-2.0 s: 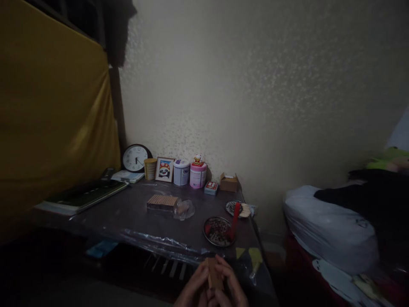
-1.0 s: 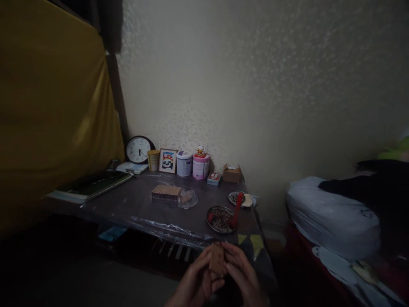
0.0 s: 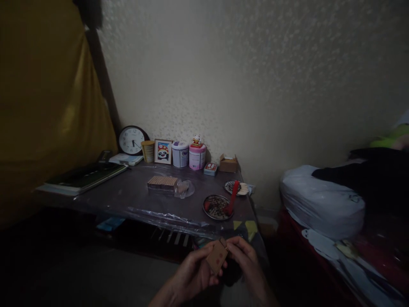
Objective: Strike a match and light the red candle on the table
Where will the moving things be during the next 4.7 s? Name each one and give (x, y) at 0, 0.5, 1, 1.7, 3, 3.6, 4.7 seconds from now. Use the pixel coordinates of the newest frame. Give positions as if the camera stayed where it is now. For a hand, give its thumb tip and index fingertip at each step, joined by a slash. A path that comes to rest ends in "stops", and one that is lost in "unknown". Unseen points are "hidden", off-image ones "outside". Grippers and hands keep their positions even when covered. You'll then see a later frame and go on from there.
small brown matchbox: (217, 256) (216, 257) (218, 258) (220, 259) (220, 259) (219, 259) (218, 271)
left hand: (213, 246)/(224, 246) (214, 245)/(220, 238) (218, 254)/(219, 238) (213, 275)/(223, 245) (218, 269)/(226, 249) (213, 271)/(221, 245) (208, 279)/(224, 259)
right hand: (228, 243)/(226, 248) (227, 244)/(226, 249) (226, 244)/(226, 249) (230, 244)/(229, 249) (230, 244)/(230, 250) (229, 246)/(229, 249) (229, 263)/(224, 266)

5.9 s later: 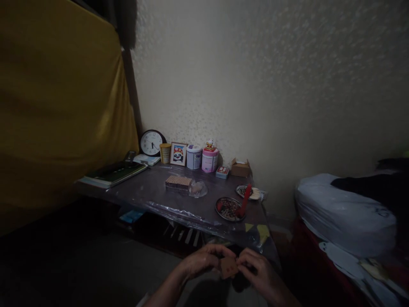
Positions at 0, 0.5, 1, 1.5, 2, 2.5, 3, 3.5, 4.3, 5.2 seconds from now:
small brown matchbox: (229, 267) (228, 270) (230, 271) (229, 272) (230, 272) (234, 279) (232, 280) (229, 259) (230, 247) (233, 239)
wooden matchstick: hidden hidden hidden hidden hidden hidden hidden (255, 244) (238, 243) hidden
left hand: (217, 270)/(234, 258) (218, 272)/(234, 262) (217, 274)/(234, 263) (216, 276)/(235, 264) (217, 277)/(235, 263) (226, 288)/(238, 268) (223, 291)/(238, 269) (221, 272)/(231, 245) (226, 257)/(229, 235) (227, 243)/(229, 236)
right hand: (239, 265)/(238, 269) (242, 270)/(239, 273) (241, 268)/(239, 274) (242, 269)/(240, 274) (241, 268)/(242, 273) (240, 275)/(244, 276) (244, 278)/(246, 276) (258, 247)/(255, 248) (240, 244)/(242, 248) (248, 236)/(250, 237)

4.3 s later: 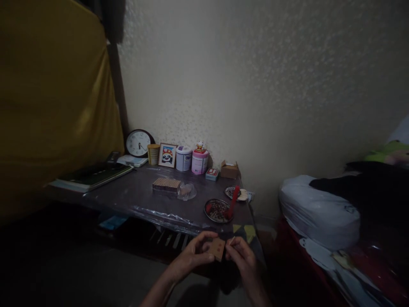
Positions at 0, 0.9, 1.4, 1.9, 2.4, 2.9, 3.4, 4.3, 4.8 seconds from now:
small brown matchbox: (217, 249) (221, 241) (219, 240) (217, 240) (214, 245) (216, 240) (219, 241) (218, 243) (221, 240)
wooden matchstick: (226, 245) hidden hidden (223, 241) (220, 239) (225, 235) (227, 236) (238, 236) (228, 234)
left hand: (213, 260)/(216, 237) (215, 246)/(216, 238) (215, 245)/(215, 241) (214, 242)/(214, 240) (211, 239)/(212, 239) (213, 238)/(213, 237) (216, 239)/(217, 239) stops
right hand: (227, 245)/(229, 249) (235, 237)/(237, 237) (229, 244)/(227, 243) (226, 246)/(225, 242) (225, 244)/(222, 241) (232, 243)/(228, 240) (235, 242)/(231, 240) (244, 240)/(241, 241) (235, 246)/(230, 245)

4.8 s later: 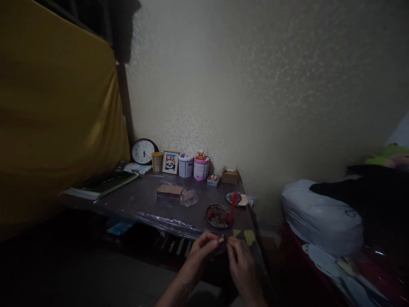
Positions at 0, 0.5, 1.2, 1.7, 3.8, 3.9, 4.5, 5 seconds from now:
small brown matchbox: (219, 245) (208, 244) (205, 242) (205, 240) hidden hidden (206, 240) (206, 240)
wooden matchstick: (226, 240) (244, 234) (244, 222) (243, 215) (242, 194) (242, 193) (242, 193) (255, 190)
left hand: (216, 244)/(216, 243) (208, 241)/(208, 243) (204, 239)/(205, 243) (204, 240)/(205, 243) unknown
right hand: (233, 251)/(228, 249) (251, 239)/(250, 238) (251, 225)/(251, 226) (249, 219)/(250, 220) (246, 195)/(247, 197) (246, 195)/(246, 197) (247, 195)/(248, 197) (264, 193)/(265, 193)

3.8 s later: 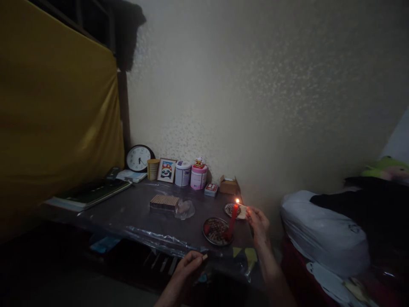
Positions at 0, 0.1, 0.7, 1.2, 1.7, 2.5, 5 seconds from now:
small brown matchbox: hidden hidden (203, 259) (203, 260) (204, 261) (205, 262) (212, 270)
wooden matchstick: (243, 206) (243, 205) (243, 204) (257, 203) (291, 212) (277, 235) (243, 250)
right hand: (247, 208)/(248, 210) (247, 208)/(247, 209) (248, 208)/(249, 209) (267, 206)/(268, 206) (303, 219)/(304, 227) (291, 240)/(292, 246) (243, 249)/(240, 255)

